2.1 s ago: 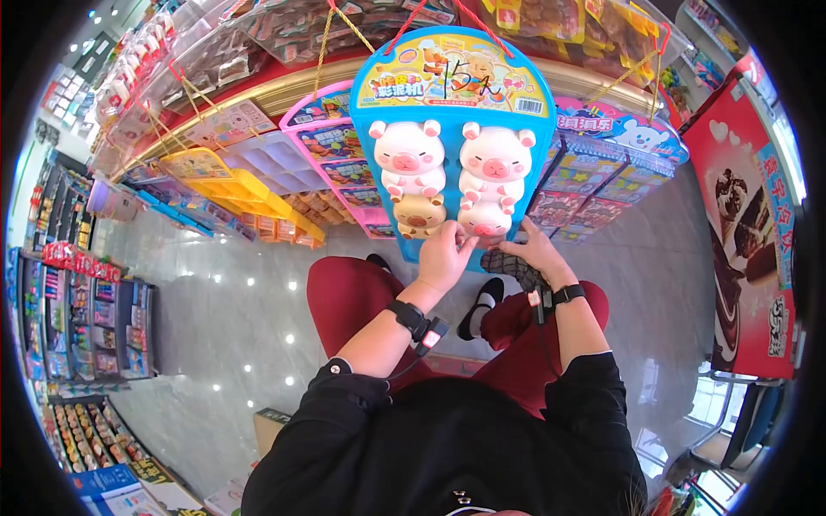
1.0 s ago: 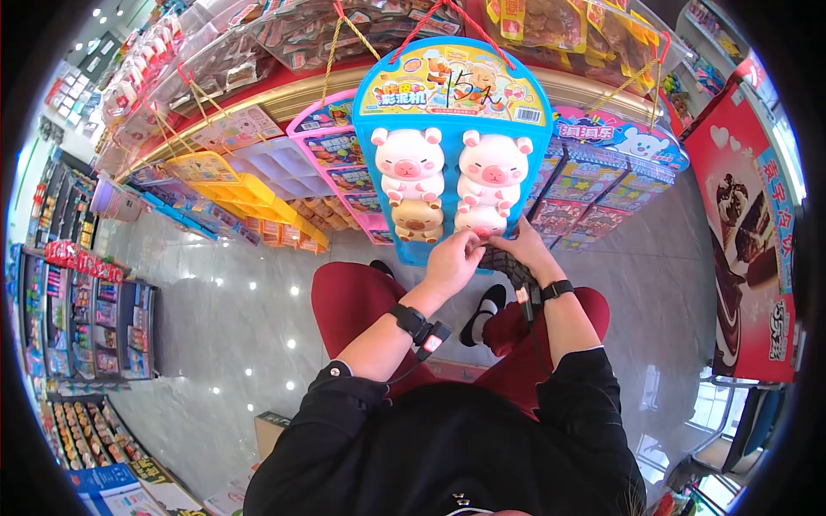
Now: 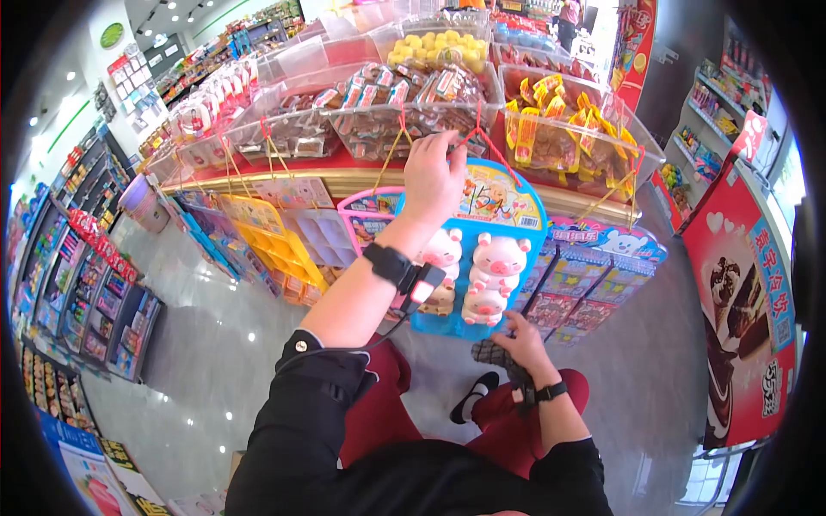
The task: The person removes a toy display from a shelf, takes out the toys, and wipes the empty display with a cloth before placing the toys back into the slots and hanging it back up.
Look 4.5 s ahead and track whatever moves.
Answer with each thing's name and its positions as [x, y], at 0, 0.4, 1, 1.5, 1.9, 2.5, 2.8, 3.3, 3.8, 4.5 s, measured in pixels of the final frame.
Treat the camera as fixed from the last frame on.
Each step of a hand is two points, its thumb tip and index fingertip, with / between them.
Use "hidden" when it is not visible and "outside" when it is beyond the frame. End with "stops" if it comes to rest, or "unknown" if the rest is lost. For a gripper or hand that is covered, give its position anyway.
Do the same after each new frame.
blue toy display tray: [471, 252] [469, 253] [474, 261] [403, 322] [330, 312] [237, 301] [169, 286] [104, 269] [98, 250] [123, 205]
pink pig toy: [484, 306] [484, 306] [488, 302] [441, 355] hidden hidden hidden hidden hidden hidden
dark checked cloth: [498, 356] [498, 383] [502, 399] [556, 362] [422, 319] [327, 297] [255, 225] [145, 133] [117, 161] [125, 190]
small red hook: [479, 119] [477, 114] [477, 119] [355, 215] hidden hidden hidden hidden hidden hidden
left hand: [463, 146]/[457, 135] [483, 124]/[471, 137] [481, 135]/[475, 149] [361, 228]/[364, 239] [282, 260]/[288, 268] [177, 264]/[178, 263] [105, 246]/[106, 245] [60, 234]/[62, 235] [64, 220]/[65, 223] [104, 181]/[106, 183]
right hand: [492, 338]/[506, 314] [494, 366]/[502, 348] [508, 380]/[513, 368] [571, 327]/[564, 324] [432, 281]/[425, 290] [316, 289]/[312, 295] [254, 205]/[247, 228] [148, 116]/[149, 140] [117, 151]/[124, 162] [127, 179]/[137, 186]

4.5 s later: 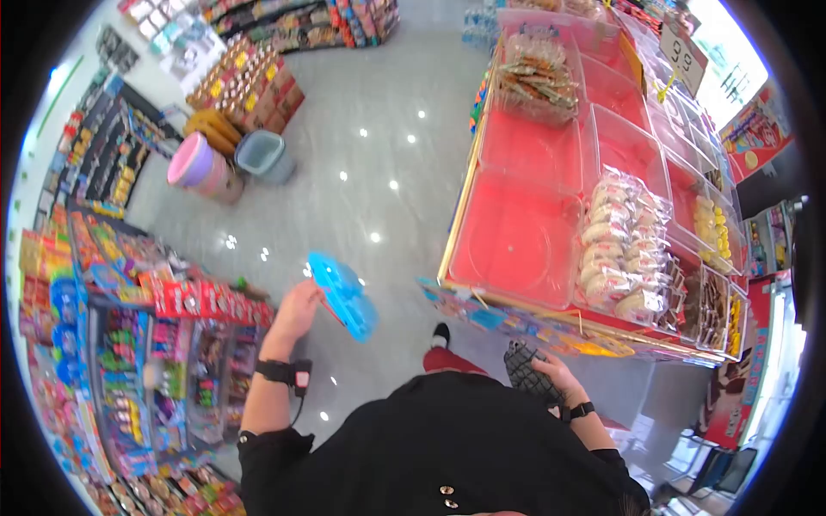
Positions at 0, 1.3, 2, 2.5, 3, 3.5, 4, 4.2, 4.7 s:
blue toy display tray: [342, 295] [358, 131] [403, 196] [441, 223] [441, 224] [447, 227] stops
dark checked cloth: [529, 373] [394, 255] [408, 291] [424, 332] [406, 318] [399, 312] stops
small red hook: hidden [373, 139] [424, 174] [467, 206] [471, 211] [471, 215] [471, 216] hidden hidden
left hand: [323, 293]/[324, 292] [367, 141]/[367, 142] [408, 183]/[407, 186] [463, 208]/[457, 210] [469, 213]/[463, 213] stops
right hand: [533, 361]/[523, 350] [403, 246]/[415, 242] [418, 286]/[429, 278] [437, 330]/[445, 323] [415, 319]/[423, 315] [408, 313]/[418, 311] stops

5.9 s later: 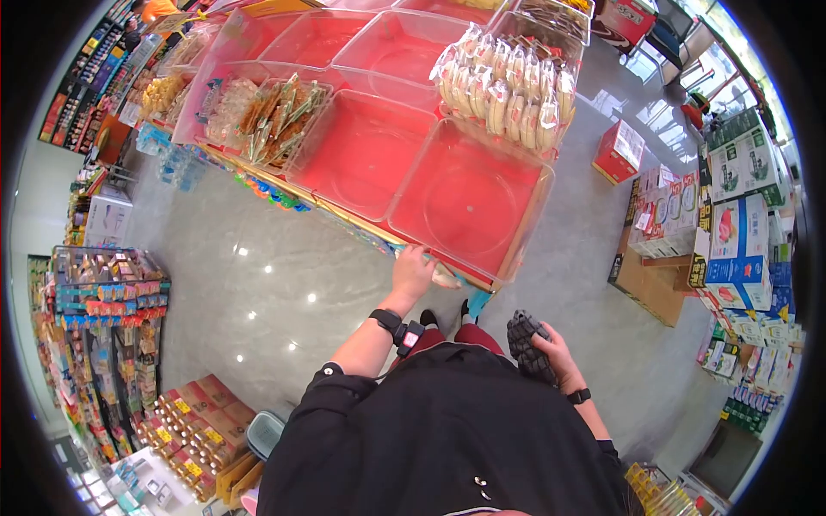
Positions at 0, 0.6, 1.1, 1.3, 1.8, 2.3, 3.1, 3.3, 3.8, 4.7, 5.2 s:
blue toy display tray: [440, 273] [441, 271] [404, 278] [402, 286] [396, 303] [399, 313] [261, 342] [214, 333] [168, 285] [149, 185] [152, 159]
dark checked cloth: [529, 344] [527, 337] [502, 319] [499, 305] [494, 298] [493, 302] [360, 302] [287, 315] [242, 248] [189, 155] [198, 156]
left hand: [435, 260]/[428, 250] [435, 255]/[430, 249] [439, 253]/[435, 250] [442, 254]/[437, 257] [438, 258]/[436, 260] [401, 289]/[401, 288] [258, 340]/[261, 338] [227, 336]/[230, 334] [175, 292]/[178, 293] [160, 199]/[161, 201] [162, 169]/[163, 170]
right hand: [532, 335]/[527, 323] [530, 330]/[523, 318] [504, 314]/[504, 281] [491, 297]/[494, 270] [488, 279]/[485, 280] [490, 283]/[489, 270] [349, 285]/[341, 285] [274, 295]/[277, 300] [233, 238]/[236, 233] [188, 162]/[199, 142] [201, 157]/[213, 147]

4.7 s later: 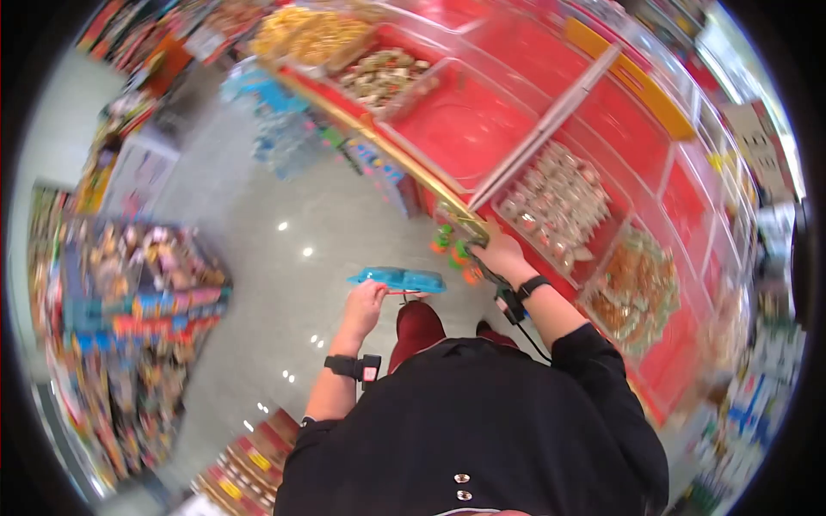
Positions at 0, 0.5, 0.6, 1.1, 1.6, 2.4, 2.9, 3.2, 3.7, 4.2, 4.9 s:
blue toy display tray: [398, 280] [396, 212] [395, 208] [420, 188] [431, 191] [393, 204] stops
dark checked cloth: [467, 233] [488, 246] [492, 249] [510, 260] [509, 264] [493, 397] [480, 341] [456, 311] [439, 271] [442, 300] [462, 331]
clear plastic bin: [462, 125] [462, 125] [462, 125] [462, 125] [462, 125] [462, 125] [394, 155] [408, 119] [429, 118] [440, 115] [420, 115]
small red hook: hidden hidden hidden [414, 186] [431, 166] hidden hidden hidden hidden hidden hidden
left hand: [386, 291]/[384, 291] [383, 221]/[381, 221] [386, 215]/[384, 215] [413, 188]/[408, 191] [432, 169]/[423, 176] [403, 217]/[401, 204] [399, 135]/[421, 138] [419, 117]/[424, 135] [475, 143]/[457, 136] [470, 184]/[465, 145] [426, 204]/[426, 189]
right hand: [473, 253]/[490, 218] [494, 251]/[519, 244] [502, 255]/[525, 249] [508, 265]/[532, 248] [508, 266]/[531, 249] [495, 382]/[509, 379] [479, 332]/[493, 317] [449, 305]/[465, 284] [434, 269]/[453, 249] [438, 305]/[452, 284] [459, 335]/[471, 320]

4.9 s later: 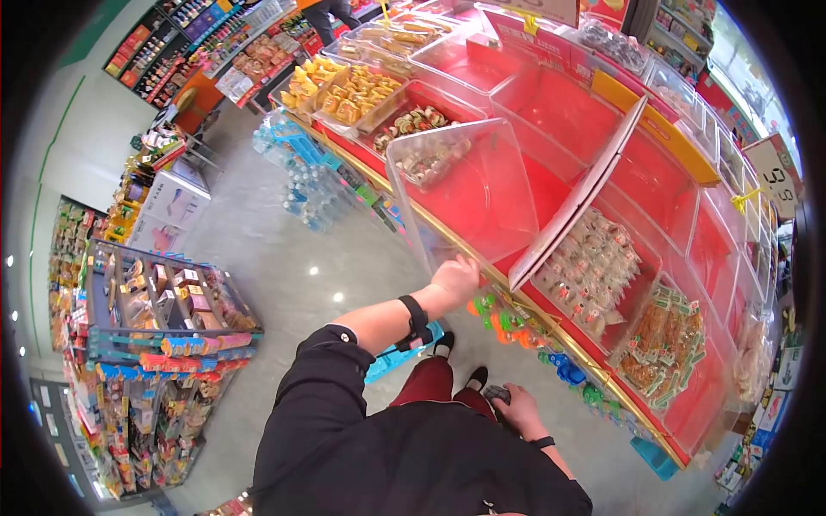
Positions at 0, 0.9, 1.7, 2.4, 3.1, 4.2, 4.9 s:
blue toy display tray: [400, 355] [400, 355] [400, 355] [400, 355] [343, 344] [381, 327] [379, 293]
dark checked cloth: [497, 396] [510, 409] [510, 423] [437, 422] [360, 414] [370, 373] [355, 340]
clear plastic bin: [462, 196] [476, 210] [486, 203] hidden hidden hidden hidden
left hand: [465, 277]/[465, 262] [505, 270]/[503, 266] [477, 239]/[465, 236] [360, 417]/[359, 420] [346, 376]/[343, 381] [359, 340]/[360, 345] [338, 313]/[337, 315]
right hand: [494, 401]/[506, 386] [507, 412]/[519, 401] [508, 426]/[516, 415] [430, 415]/[436, 410] [358, 410]/[362, 410] [368, 365]/[377, 344] [345, 314]/[342, 317]

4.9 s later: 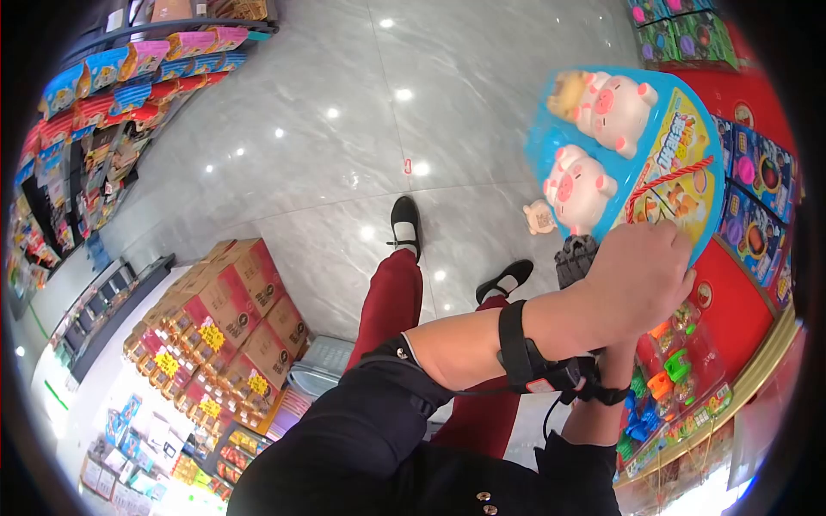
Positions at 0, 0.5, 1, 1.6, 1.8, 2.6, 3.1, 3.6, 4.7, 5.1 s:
blue toy display tray: [619, 155] [550, 151] [546, 137] [547, 133] [546, 133] [542, 136] [540, 136] [539, 137] [553, 138] [564, 141]
pink pig toy: [539, 217] [539, 217] [561, 212] [496, 163] [513, 126] [534, 156] [533, 155] [531, 147] [529, 154] [528, 156]
dark checked cloth: [576, 261] [596, 222] [590, 219] [587, 220] [581, 220] [580, 223] [578, 224] [576, 224] [593, 232] [590, 229]
left hand: [681, 271]/[670, 262] [508, 253]/[503, 250] [541, 229]/[558, 201] [485, 181]/[494, 145] [513, 145]/[510, 133] [516, 162]/[544, 147] [514, 164]/[545, 151] [522, 165]/[545, 136] [400, 170]/[392, 166] [411, 163]/[404, 163]
right hand: [594, 174]/[576, 165] [612, 201]/[610, 210] [610, 205]/[601, 207] [606, 205]/[596, 204] [599, 206]/[591, 206] [597, 208]/[589, 206] [596, 209]/[587, 208] [593, 210]/[584, 209] [607, 212]/[599, 215] [602, 209]/[605, 208]

